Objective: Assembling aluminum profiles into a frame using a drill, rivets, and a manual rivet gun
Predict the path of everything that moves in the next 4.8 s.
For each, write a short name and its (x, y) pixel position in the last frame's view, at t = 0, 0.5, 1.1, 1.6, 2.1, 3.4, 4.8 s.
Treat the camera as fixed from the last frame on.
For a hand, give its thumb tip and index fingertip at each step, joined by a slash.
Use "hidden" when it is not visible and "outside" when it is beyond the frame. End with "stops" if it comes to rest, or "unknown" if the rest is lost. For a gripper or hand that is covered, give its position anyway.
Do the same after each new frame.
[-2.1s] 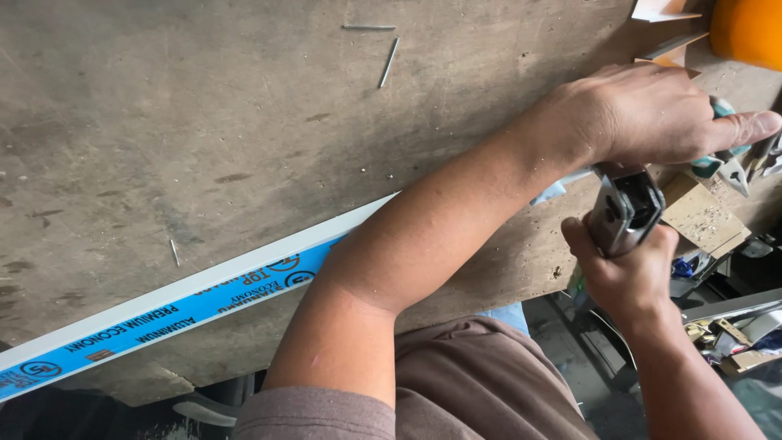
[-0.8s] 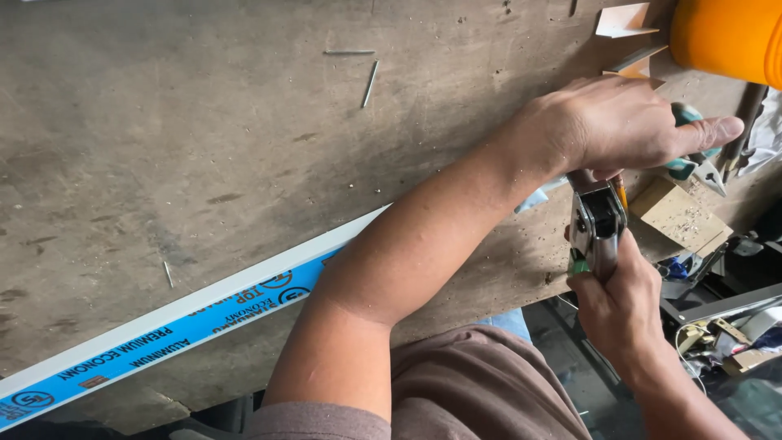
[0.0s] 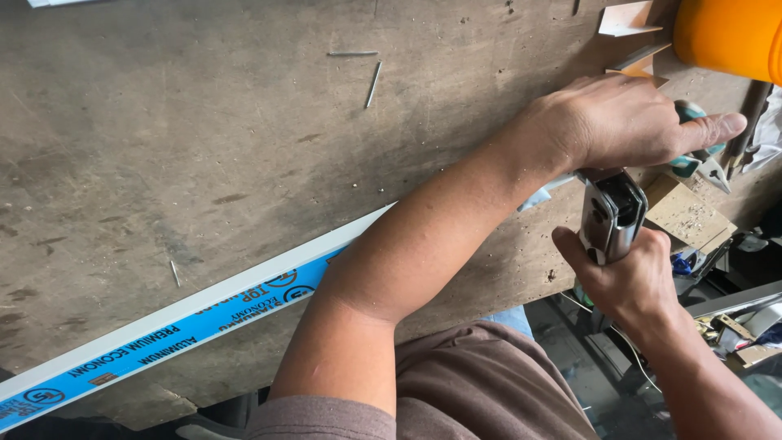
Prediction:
long aluminum tube with partly peeled blue film: (208, 314) (208, 316) (225, 320) (223, 322) (222, 332) outside outside
rivet gun with green and black handles: (610, 230) (607, 236) (604, 238) (595, 238) (599, 239) (759, 222) (743, 182)
left hand: (746, 120)/(654, 140) (755, 122)/(638, 170) (755, 125)/(627, 174) (757, 127)/(630, 174) (759, 132)/(627, 180) outside unknown
right hand: (561, 236)/(614, 272) (585, 275)/(604, 279) (584, 271)/(607, 257) (558, 261)/(554, 239) (558, 246)/(596, 274) (735, 234)/(749, 238) outside

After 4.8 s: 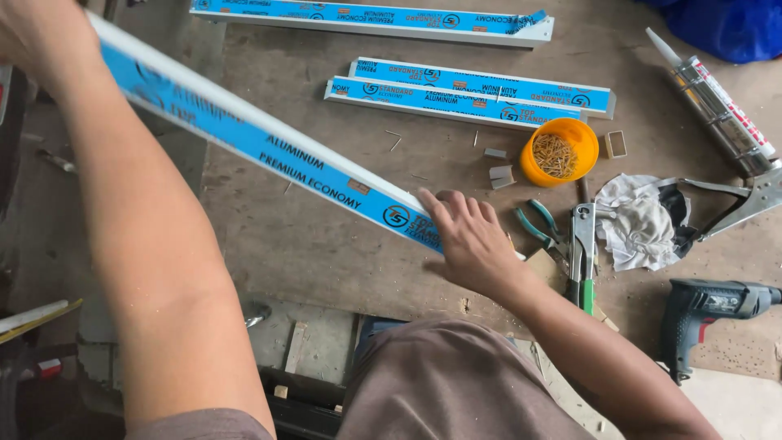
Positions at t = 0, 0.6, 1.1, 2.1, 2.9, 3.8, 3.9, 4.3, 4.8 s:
long aluminum tube with partly peeled blue film: (275, 144) (309, 211) (302, 214) (299, 220) (293, 216) (294, 220) stops
left hand: outside/(34, 12) (350, 207)/(352, 198) (428, 234)/(435, 196) (420, 230)/(434, 199) (418, 228)/(431, 197) stops
right hand: (423, 270)/(422, 190) (404, 223)/(405, 195) (437, 225)/(443, 229) (431, 225)/(435, 210) (430, 221)/(434, 207) (469, 217)/(471, 212) stops

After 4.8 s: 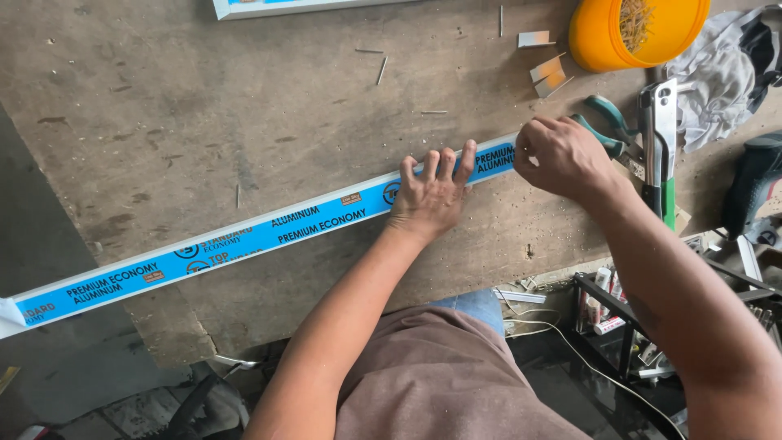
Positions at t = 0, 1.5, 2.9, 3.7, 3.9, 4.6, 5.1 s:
long aluminum tube with partly peeled blue film: (271, 231) (285, 248) outside outside outside (224, 365) (252, 181)
long dark metal file: hidden (690, 75) (659, 69) (721, 84) outside outside (751, 73)
left hand: (466, 188)/(471, 143) (488, 200)/(471, 139) outside/(422, 406) outside outside (327, 381)/(349, 295) (417, 197)/(418, 184)
right hand: (523, 154)/(528, 150) (495, 184)/(481, 146) (676, 151)/(666, 138) (684, 99)/(694, 106) outside (688, 123)/(702, 122) (724, 126)/(755, 100)

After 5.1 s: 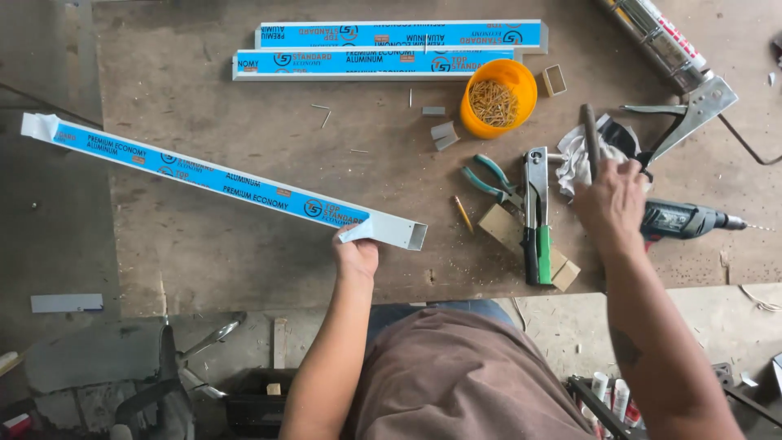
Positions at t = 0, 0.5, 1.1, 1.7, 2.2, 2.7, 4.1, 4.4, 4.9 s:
long aluminum tube with partly peeled blue film: (222, 181) (220, 170) (240, 210) (258, 168) (269, 151) (273, 144) (272, 171) (287, 155) (291, 156)
small aluminum angle bracket: (446, 141) (446, 141) (448, 126) (429, 183) (411, 185) (407, 184) (410, 192) (404, 184) (399, 173)
left hand: (353, 223)/(357, 214) (368, 243)/(379, 204) (376, 212)/(383, 174) (420, 136)/(407, 154) (421, 140)/(403, 163) (422, 139)/(400, 160) (430, 164)/(452, 165) (419, 144)/(400, 168) (425, 151)/(396, 177)
right hand: (576, 187)/(602, 170) (432, 140)/(448, 166) (445, 133)/(459, 133) (430, 197)/(431, 200) (408, 195)/(416, 197) (406, 191)/(412, 185) (409, 198)/(415, 197) (406, 200)/(416, 198) (421, 194)/(426, 190)

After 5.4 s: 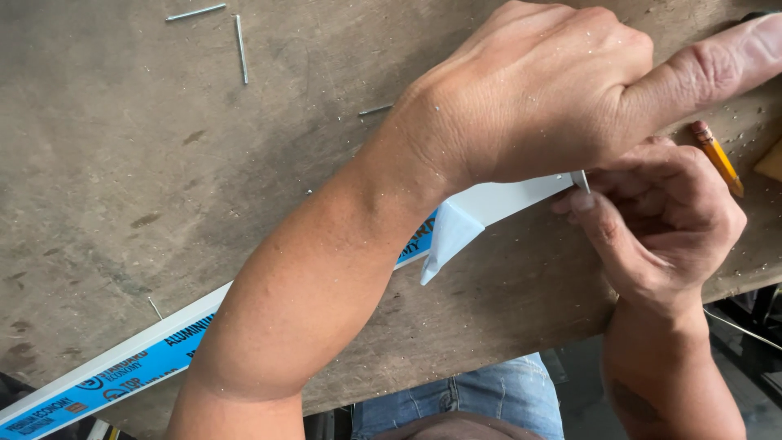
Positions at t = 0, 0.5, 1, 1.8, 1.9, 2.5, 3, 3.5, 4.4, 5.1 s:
long aluminum tube with partly peeled blue film: (205, 324) (211, 316) (216, 313) (226, 314) (225, 316) (227, 316) (227, 316) (229, 316) (230, 316) (233, 298)
short yellow pencil: (717, 158) (717, 158) (692, 178) (639, 220) (638, 218) (620, 223) (677, 210) (654, 202) (642, 207) hidden
small aluminum angle bracket: (582, 182) (585, 182) (602, 188) (591, 187) (590, 187) (585, 187) (590, 186) hidden hidden hidden
left hand: (642, 115)/(777, 36) (672, 102)/outside outside/(545, 145) outside/(581, 163) (736, 130)/outside (736, 138)/outside (716, 142)/outside (764, 115)/(644, 139) (765, 103)/(609, 171) (767, 115)/(556, 171)
right hand: (575, 191)/(609, 166) outside/(769, 154) outside (613, 208)/(642, 215) (613, 204)/(642, 213) (603, 207)/(623, 219) (659, 196)/(692, 201) (602, 175)/(647, 169) (592, 162)/(626, 173) (584, 171)/(607, 185)

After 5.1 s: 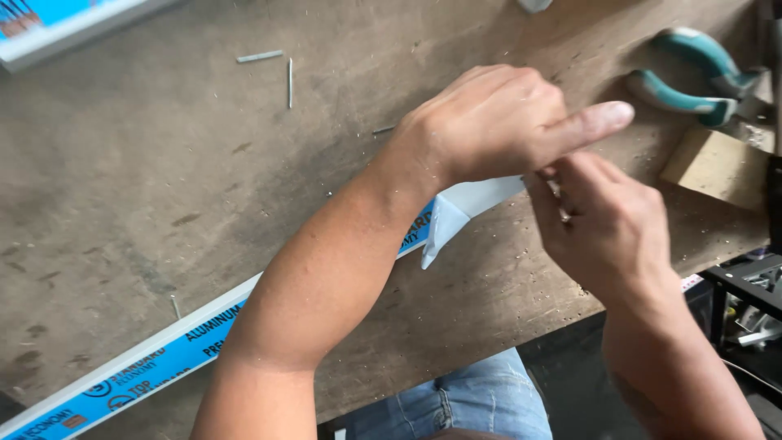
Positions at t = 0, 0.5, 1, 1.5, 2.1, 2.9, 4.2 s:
long aluminum tube with partly peeled blue film: (230, 318) (220, 282) (178, 284) stops
teal-handled long-nose pliers: (709, 88) (709, 88) (648, 94) (577, 243) (637, 367) (614, 366) outside
small aluminum angle bracket: hidden (637, 211) (722, 174) (734, 108) outside outside outside
left hand: (625, 115)/(516, 170) (644, 70)/(640, 68) (651, 134)/(721, 27) (630, 318)/(596, 300) outside outside unknown
right hand: (536, 173)/(553, 182) (659, 226)/(681, 232) (746, 188)/(759, 171) (759, 103)/(758, 100) outside outside outside

